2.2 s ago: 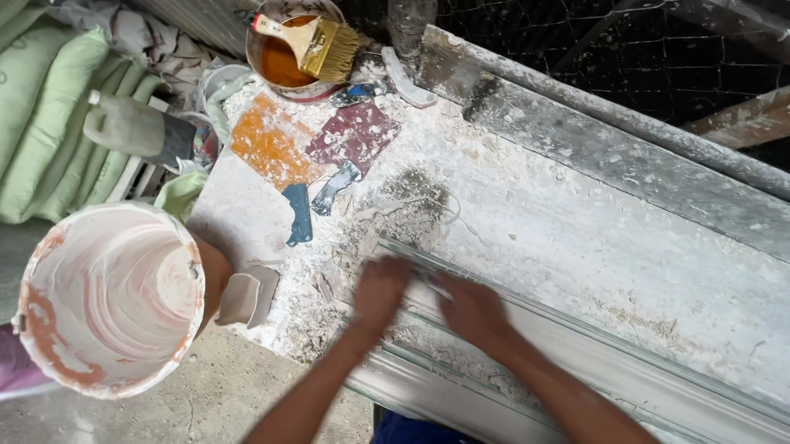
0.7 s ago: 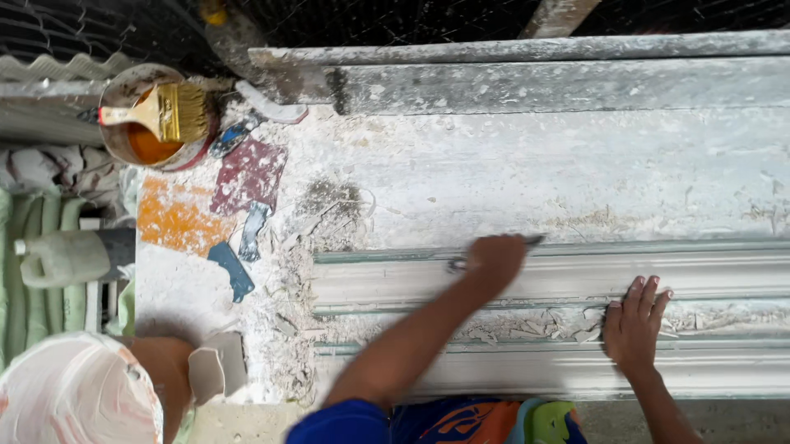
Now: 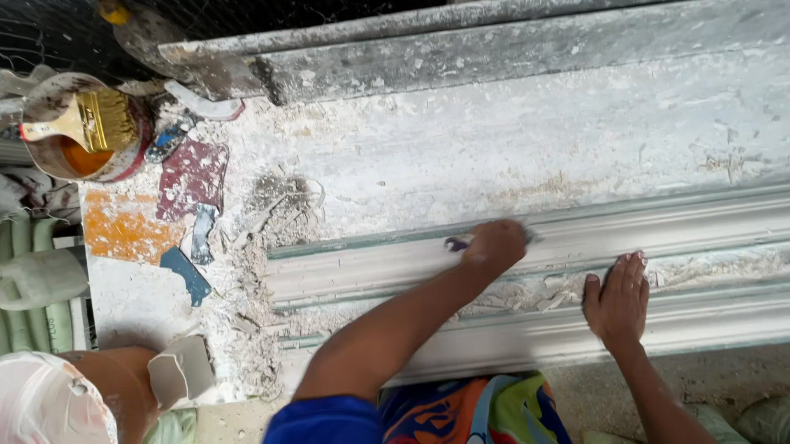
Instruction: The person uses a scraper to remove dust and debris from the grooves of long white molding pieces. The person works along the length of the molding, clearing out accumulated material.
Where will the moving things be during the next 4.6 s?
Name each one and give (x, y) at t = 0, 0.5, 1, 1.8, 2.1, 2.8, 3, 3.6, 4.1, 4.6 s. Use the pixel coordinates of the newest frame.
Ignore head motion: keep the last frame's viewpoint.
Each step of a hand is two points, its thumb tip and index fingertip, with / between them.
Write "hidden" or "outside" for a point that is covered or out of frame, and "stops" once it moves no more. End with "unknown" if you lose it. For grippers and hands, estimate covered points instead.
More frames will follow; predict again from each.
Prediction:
metal scraper with purple handle: (496, 242) (435, 224) (446, 240) (680, 216) (645, 215) outside (696, 210) (758, 210) outside outside
left hand: (493, 246)/(509, 236) (455, 233)/(435, 245) (440, 250)/(452, 239) (715, 220)/(687, 227) (678, 221)/(656, 222) outside (700, 232)/(711, 215) outside/(727, 234) outside outside
right hand: (596, 283)/(628, 264) (600, 287)/(627, 266) (609, 284)/(632, 261) outside outside outside outside outside outside outside

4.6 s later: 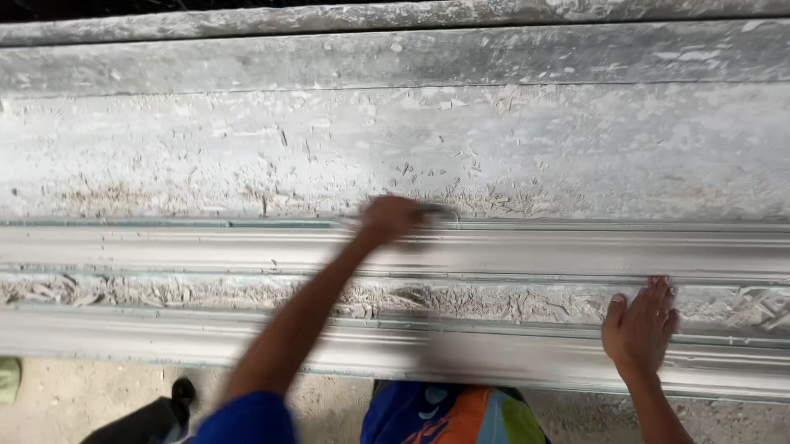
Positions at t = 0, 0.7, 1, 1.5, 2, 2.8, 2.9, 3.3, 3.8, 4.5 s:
metal scraper with purple handle: (413, 213) (472, 244) (449, 244) (665, 231) (591, 245) (746, 242) (705, 242) (751, 240) (763, 214) (778, 214)
left hand: (433, 219)/(443, 213) (480, 248)/(477, 245) (447, 255)/(442, 256) (679, 237)/(671, 241) (628, 248)/(590, 257) (746, 257)/(746, 242) (697, 257)/(700, 246) (749, 252)/(752, 247) outside/(746, 221) outside/(769, 233)
right hand: (623, 305)/(656, 288) (613, 301)/(651, 286) (617, 307)/(649, 287) (619, 313)/(653, 289) outside outside outside outside outside outside

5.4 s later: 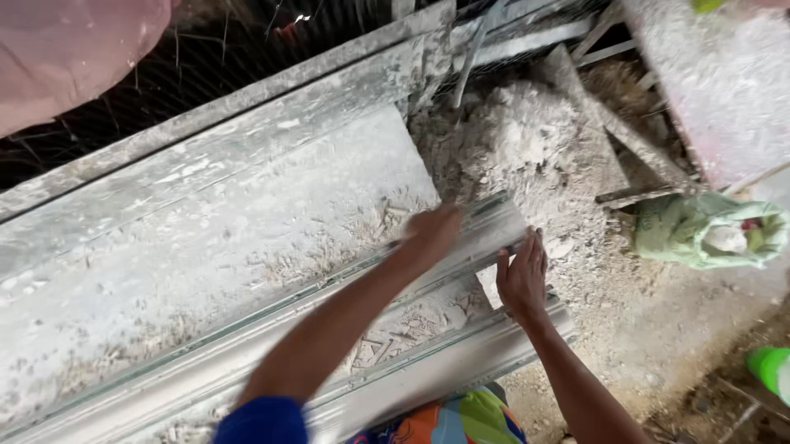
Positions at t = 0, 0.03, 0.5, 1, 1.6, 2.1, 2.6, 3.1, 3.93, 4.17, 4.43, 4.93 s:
metal scraper with purple handle: (444, 222) (425, 237) (521, 201) (395, 307) (359, 304) (352, 326) (410, 304) (396, 280) (492, 268) (466, 272) (487, 261) (567, 250)
left hand: (464, 238)/(459, 239) (439, 252)/(438, 247) (527, 211)/(523, 214) (393, 322)/(393, 315) (380, 315)/(378, 314) (359, 340)/(351, 329) (425, 318)/(421, 318) (415, 292)/(408, 291) (493, 280)/(488, 278) (478, 272)/(474, 277) (494, 280)/(493, 279) (582, 271)/(582, 251)
right hand: (503, 258)/(530, 236) (503, 258)/(530, 236) (508, 264)/(534, 237) (542, 268)/(544, 269) (516, 283)/(542, 252) (516, 282)/(537, 255) (514, 287)/(533, 255) (521, 285)/(538, 255) (525, 280)/(537, 253) (526, 277)/(534, 252) (528, 286)/(539, 260) (542, 291)/(558, 273)

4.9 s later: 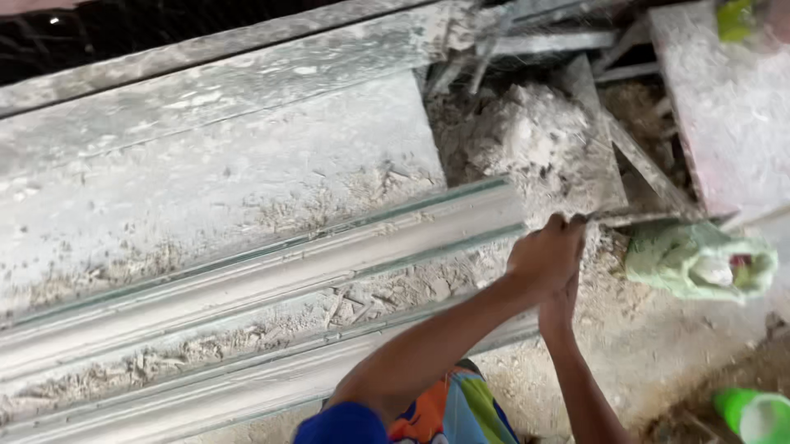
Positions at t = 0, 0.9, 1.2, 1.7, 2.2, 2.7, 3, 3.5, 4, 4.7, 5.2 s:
metal scraper with purple handle: (562, 229) (353, 293) (376, 289) (309, 306) (58, 377) outside outside outside outside outside outside
left hand: (573, 250)/(576, 233) (340, 307)/(336, 294) (366, 306)/(358, 294) (295, 322)/(294, 309) (62, 390)/(60, 380) outside outside outside outside outside outside
right hand: (530, 274)/(547, 261) (376, 307)/(355, 290) (383, 309)/(362, 290) (315, 328)/(293, 308) (47, 406)/(49, 384) outside outside outside outside outside outside

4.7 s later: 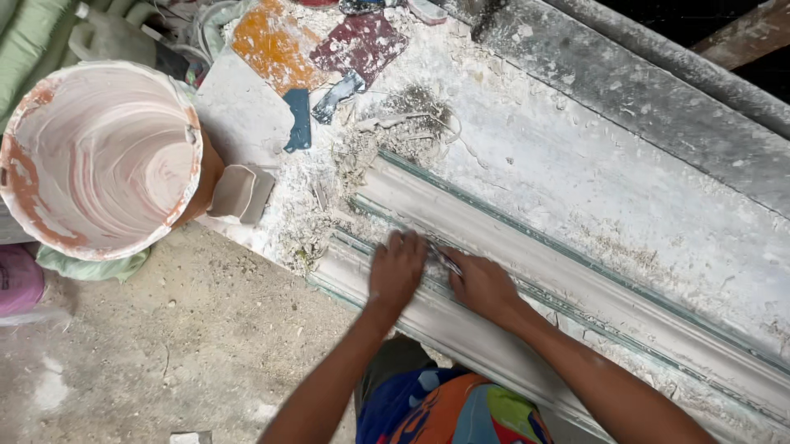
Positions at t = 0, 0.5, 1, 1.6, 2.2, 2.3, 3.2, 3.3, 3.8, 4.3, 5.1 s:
metal scraper with purple handle: (439, 257) (421, 250) (414, 246) (424, 301) (358, 268) (374, 273) (328, 246) (346, 248) (362, 235) (386, 242) (496, 329)
left hand: (417, 260)/(422, 247) (398, 251)/(402, 238) (385, 252)/(391, 237) (400, 320)/(404, 291) (343, 270)/(346, 264) (358, 279)/(362, 276) (330, 270)/(325, 263) (345, 278)/(341, 264) (327, 242)/(357, 234) (358, 245)/(379, 249) (486, 351)/(469, 338)
right hand: (455, 285)/(446, 261) (434, 273)/(426, 252) (420, 267)/(413, 247) (438, 328)/(430, 301) (376, 291)/(369, 269) (391, 303)/(382, 278) (317, 308)/(338, 261) (323, 339)/(338, 291) (558, 390)/(613, 429) (559, 394)/(612, 431) (563, 393)/(615, 430)

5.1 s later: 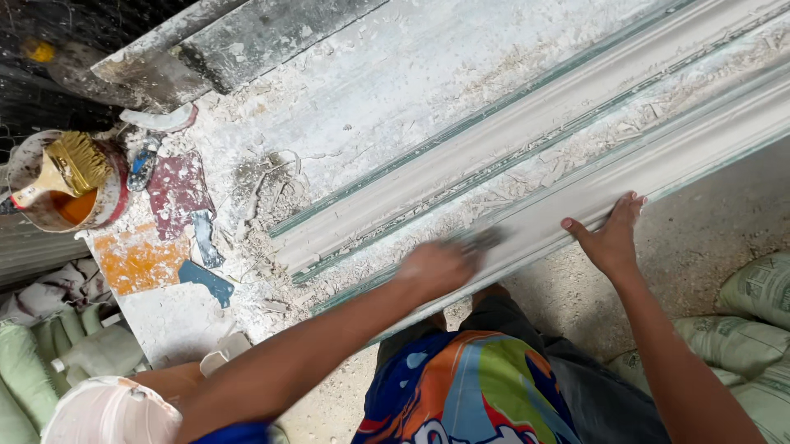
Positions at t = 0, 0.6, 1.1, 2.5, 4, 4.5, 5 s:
metal scraper with purple handle: (469, 248) (574, 197) (500, 226) outside outside outside outside
left hand: (478, 273)/(463, 275) (543, 227)/(546, 229) (488, 251)/(502, 243) outside outside outside outside
right hand: (566, 228)/(634, 202) (567, 229)/(634, 203) (569, 228)/(635, 203) (751, 136)/outside outside outside outside

